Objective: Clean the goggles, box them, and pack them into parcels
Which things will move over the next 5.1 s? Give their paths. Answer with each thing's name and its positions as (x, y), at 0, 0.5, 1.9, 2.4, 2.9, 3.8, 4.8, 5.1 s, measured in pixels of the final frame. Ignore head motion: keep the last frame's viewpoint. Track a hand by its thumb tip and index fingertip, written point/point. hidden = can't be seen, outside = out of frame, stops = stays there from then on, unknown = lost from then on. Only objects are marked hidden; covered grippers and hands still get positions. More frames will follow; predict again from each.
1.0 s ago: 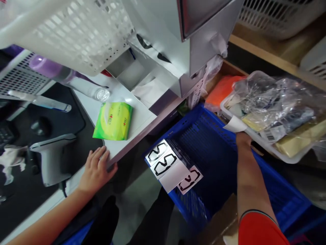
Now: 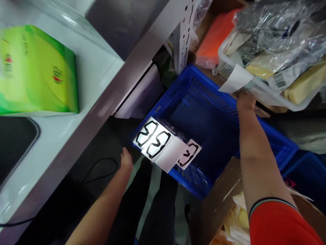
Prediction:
cardboard sheet with rows of labels: (260, 111) (263, 111) (253, 87) (251, 129) outside (161, 152) (161, 156) (161, 156)
left hand: (126, 144)/(134, 144) (132, 139)/(139, 139) unknown
right hand: (243, 96)/(241, 96) (238, 96)/(243, 97) outside unknown

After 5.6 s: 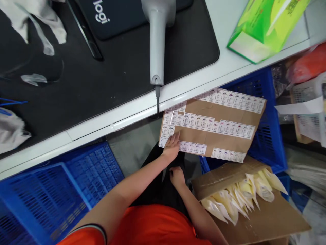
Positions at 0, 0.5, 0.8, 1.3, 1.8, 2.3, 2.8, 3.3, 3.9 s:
cardboard sheet with rows of labels: (212, 125) (213, 123) (213, 122) (213, 121) (214, 121) (212, 119) (210, 119) stops
left hand: (177, 146)/(180, 143) (181, 137)/(184, 133) (182, 137)/(184, 133) (176, 130)/(175, 125) (174, 121)/(159, 112) (180, 127)/(177, 117) (184, 135)/(182, 127) stops
right hand: (172, 173)/(169, 171) (172, 172)/(169, 171) (171, 171)/(169, 171) (172, 170)/(169, 170) (173, 171)/(170, 171) (172, 171)/(169, 171) (174, 171)/(171, 169) (183, 168)/(179, 166) (244, 134)/(253, 133)

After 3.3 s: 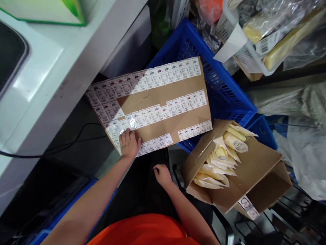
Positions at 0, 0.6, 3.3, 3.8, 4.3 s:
cardboard sheet with rows of labels: (153, 108) (154, 106) (147, 142) (137, 138) (137, 138)
left hand: (139, 139)/(134, 131) (141, 139)/(133, 130) (149, 178)/(143, 159) (102, 210)/(98, 197) outside
right hand: (156, 170)/(152, 169) (199, 103)/(208, 96) unknown

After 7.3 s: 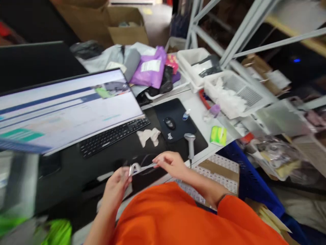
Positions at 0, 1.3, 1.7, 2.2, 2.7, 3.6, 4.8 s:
clear safety goggles: (143, 167) (152, 159) (148, 164) (152, 181) (140, 185) (153, 182) (147, 166)
white tissue sheet: hidden hidden (234, 128) (145, 155) (121, 175) (157, 169) (160, 149)
left hand: (133, 170)/(132, 170) (148, 160)/(148, 154) (138, 169)/(141, 160) (132, 191)/(139, 183) (111, 213)/(118, 196) (144, 187)/(149, 179) (154, 157)/(154, 157)
right hand: (158, 160)/(156, 162) (246, 122)/(240, 126) (242, 128)/(240, 128) (149, 151)/(158, 150) (132, 167)/(137, 165) (155, 170)/(163, 164) (244, 127)/(240, 125)

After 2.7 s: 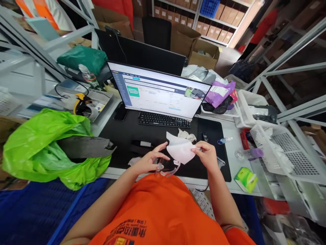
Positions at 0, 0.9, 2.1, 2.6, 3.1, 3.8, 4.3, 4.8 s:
clear safety goggles: (168, 168) (192, 170) (198, 155) (196, 154) (196, 156) (182, 166) (193, 154) (183, 156)
white tissue sheet: (180, 148) (199, 163) (203, 151) (201, 148) (201, 149) (183, 156) (155, 149) (146, 149)
left hand: (165, 169)/(169, 161) (190, 167)/(192, 166) (200, 153)/(196, 154) (197, 151)/(194, 152) (196, 156)/(192, 156) (179, 169)/(181, 161) (153, 154)/(152, 154) (139, 160)/(135, 151)
right hand: (191, 149)/(193, 149) (199, 162)/(201, 163) (280, 189)/(276, 185) unknown

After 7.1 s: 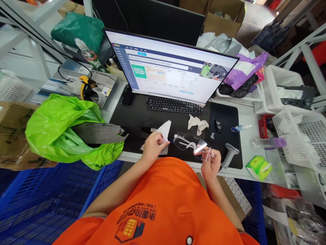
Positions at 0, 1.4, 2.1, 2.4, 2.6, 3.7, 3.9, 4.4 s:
clear safety goggles: (191, 144) (193, 144) (207, 144) (210, 156) (207, 161) (196, 155) (196, 157) (200, 157)
white tissue sheet: (164, 131) (178, 136) (193, 135) (192, 142) (191, 142) (195, 139) stops
left hand: (168, 141)/(162, 145) (178, 144)/(176, 145) (187, 140)/(189, 143) (192, 155)/(190, 156) (193, 156)/(193, 158) (192, 149)/(192, 150) stops
right hand: (208, 153)/(207, 153) (204, 149)/(203, 151) (223, 156)/(220, 157) (221, 168)/(220, 171) (220, 174)/(218, 176) (203, 170)/(200, 167) (200, 169)/(197, 167) (212, 169)/(207, 169)

